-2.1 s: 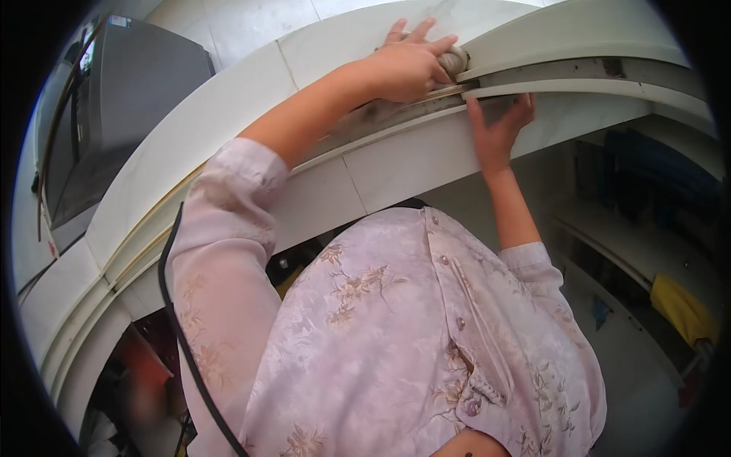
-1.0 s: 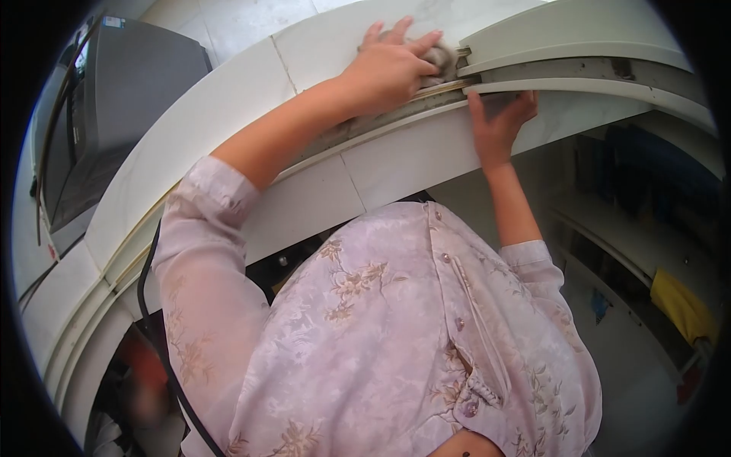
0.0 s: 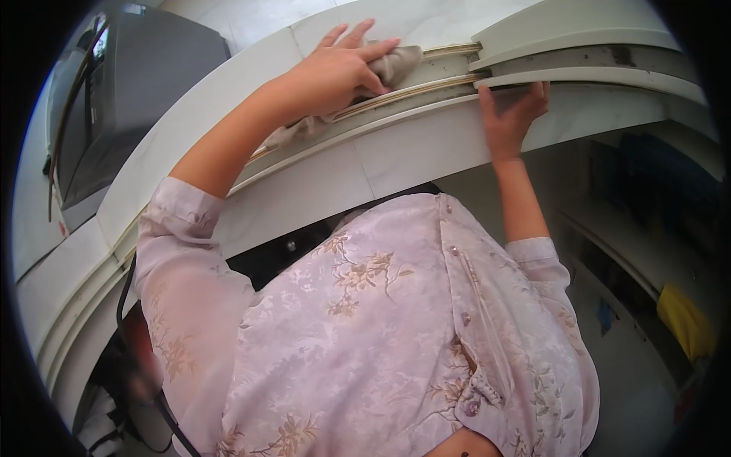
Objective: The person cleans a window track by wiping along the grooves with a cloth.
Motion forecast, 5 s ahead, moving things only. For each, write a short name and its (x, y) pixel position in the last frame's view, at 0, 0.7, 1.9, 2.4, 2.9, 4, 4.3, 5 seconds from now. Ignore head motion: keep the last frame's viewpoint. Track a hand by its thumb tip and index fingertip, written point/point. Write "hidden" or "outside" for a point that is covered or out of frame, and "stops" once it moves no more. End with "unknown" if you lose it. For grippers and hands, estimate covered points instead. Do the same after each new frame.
beige cleaning cloth: (371, 80) (339, 101) (392, 77) (346, 95) (414, 73) (285, 128) (281, 109) (294, 97)
left hand: (349, 78)/(381, 85) (405, 90)/(407, 80) (436, 102)/(430, 75) (394, 111)/(370, 84) (451, 100)/(440, 70) (178, 105)/(256, 68) (179, 89)/(218, 61) (187, 88)/(211, 61)

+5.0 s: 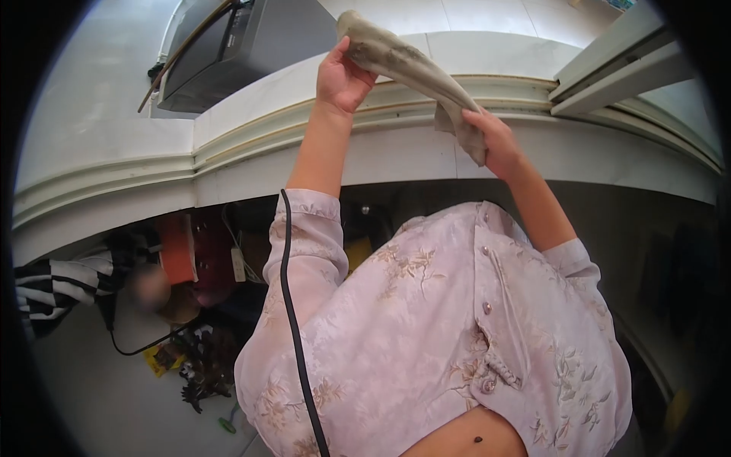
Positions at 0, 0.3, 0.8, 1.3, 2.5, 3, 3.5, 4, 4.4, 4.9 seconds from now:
beige cleaning cloth: (415, 73) (420, 90) (415, 109) (425, 111) (403, 88) (476, 93) (467, 93) (458, 93) (452, 93) (341, 116)
left hand: (342, 38)/(364, 30) (353, 51)/(371, 38) (362, 81)/(378, 75) (368, 103)/(377, 98) (411, 88)/(410, 74) (505, 89)/(512, 84) (497, 99)/(497, 97) (518, 97)/(521, 99) (526, 99)/(534, 102) (405, 106)/(406, 100)
right hand: (466, 112)/(450, 111) (477, 117)/(459, 120) (457, 124)/(460, 118) (421, 71)/(405, 63) (411, 120)/(404, 89) (586, 134)/(607, 121) (572, 133)/(602, 119) (574, 137)/(603, 124) (577, 134)/(605, 122) (582, 133)/(607, 120)

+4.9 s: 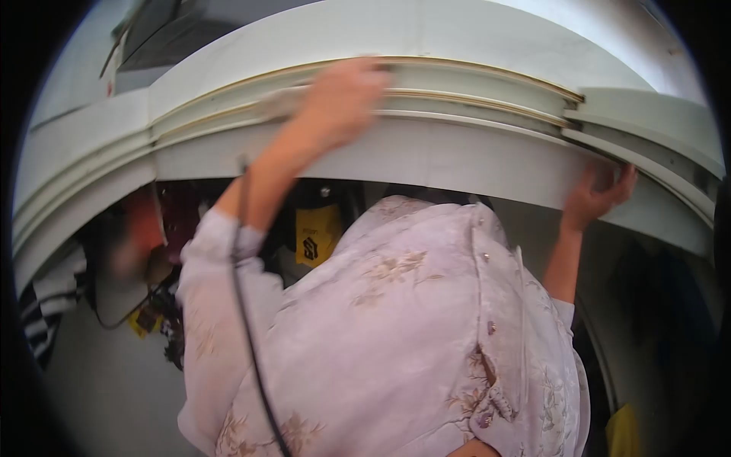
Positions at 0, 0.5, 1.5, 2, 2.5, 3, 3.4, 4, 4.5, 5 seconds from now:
beige cleaning cloth: (295, 101) (257, 109) (204, 126) (209, 138) (200, 137) (312, 80) (233, 74) (219, 137) (225, 136) (226, 151)
left hand: (378, 91)/(381, 80) (261, 89)/(267, 89) (181, 114)/(191, 103) (185, 142)/(189, 135) (184, 106)/(186, 106) (298, 65)/(314, 64) (199, 62)/(226, 44) (181, 125)/(202, 108) (192, 126)/(202, 114) (185, 142)/(195, 128)
right hand: (593, 163)/(628, 165) (593, 161)/(627, 161) (355, 92)/(341, 88) (274, 83)/(261, 82) (298, 75)/(292, 73) (333, 41)/(335, 16) (351, 32)/(351, 17) (357, 79)/(336, 61) (385, 107)/(392, 104) (327, 13)/(340, 8)

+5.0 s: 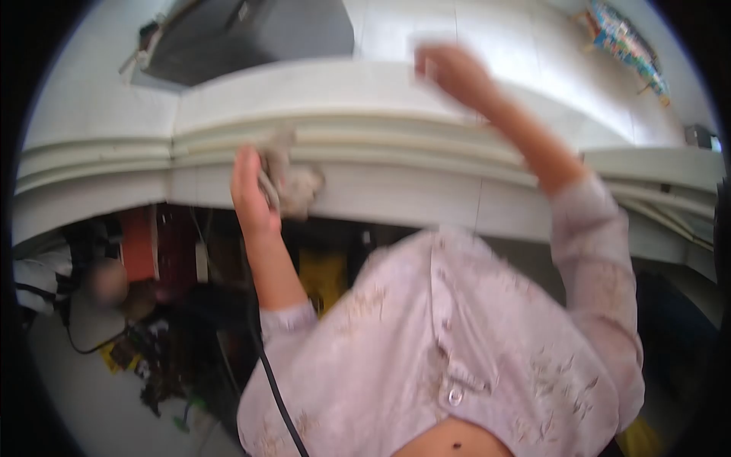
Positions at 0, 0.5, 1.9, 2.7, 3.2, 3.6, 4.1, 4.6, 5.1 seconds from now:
beige cleaning cloth: (288, 178) (342, 147) (432, 165) (476, 173) (554, 175) (465, 173) (481, 173) (475, 174) (462, 171)
left hand: (247, 157)/(255, 146) (347, 152)/(339, 140) (451, 161)/(466, 150) (466, 174)/(484, 162) (542, 181)/(552, 181) (519, 179)/(534, 178) (531, 183)/(540, 182) (529, 180)/(537, 178) (522, 183)/(523, 180)
right hand: (416, 71)/(420, 70) (479, 52)/(491, 45) (526, 190)/(523, 185) (564, 215)/(564, 210) (564, 211)/(564, 205) (562, 211)/(562, 207) (567, 212)/(567, 208) (568, 209)/(567, 207) (561, 212)/(561, 208)

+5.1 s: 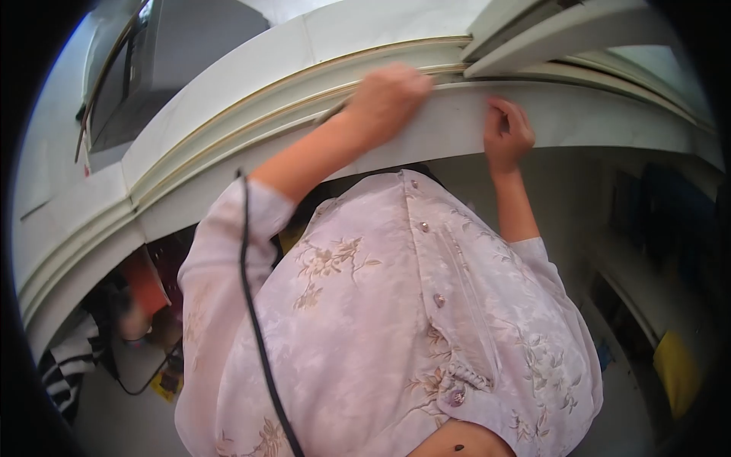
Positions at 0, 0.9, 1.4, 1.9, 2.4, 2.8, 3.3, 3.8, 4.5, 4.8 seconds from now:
beige cleaning cloth: (331, 114) (247, 159) (170, 217) (136, 211) (158, 226) (144, 237) (164, 222) (158, 227) (160, 210) (172, 214)
left hand: (416, 94)/(417, 91) (282, 123)/(288, 115) (163, 187)/(165, 181) (143, 213)/(142, 207) (144, 214)/(144, 210) (149, 214)/(147, 202) (150, 214)/(148, 202) (143, 217)/(143, 209) (146, 212)/(141, 202) (144, 221)/(150, 197)
right hand: (497, 110)/(493, 105) (477, 84)/(467, 77) (274, 48)/(263, 44) (256, 71)/(249, 44) (262, 73)/(254, 45) (264, 71)/(255, 42) (261, 71)/(252, 44) (263, 70)/(252, 43) (253, 59)/(249, 36) (175, 182)/(167, 153)

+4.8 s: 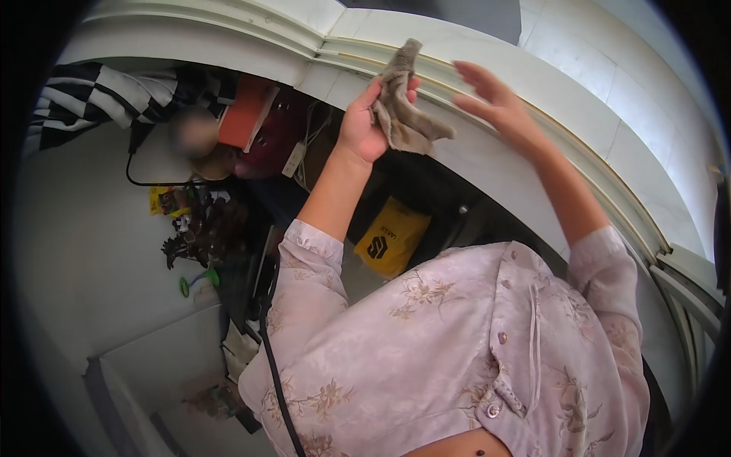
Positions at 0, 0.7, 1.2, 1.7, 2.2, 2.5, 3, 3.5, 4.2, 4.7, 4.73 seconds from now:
beige cleaning cloth: (404, 107) (413, 109) (426, 120) (421, 108) (376, 75) (362, 70) (362, 72) (389, 91) (388, 101) stops
left hand: (373, 81)/(401, 73) (381, 73)/(380, 66) (364, 84)/(351, 75) (362, 83)/(358, 78) (364, 87)/(354, 81) (360, 87)/(347, 81) (359, 85)/(348, 80) (342, 81)/(331, 73) (308, 72)/(318, 66) (303, 71)/(314, 61) (302, 71)/(313, 60)
right hand: (454, 98)/(457, 68) (426, 90)/(429, 81) (406, 85)/(413, 67) (399, 66)/(391, 70) (335, 55)/(332, 55) (321, 54)/(318, 53) (319, 54)/(316, 56) (374, 65)/(368, 68) (378, 70)/(371, 71) stops

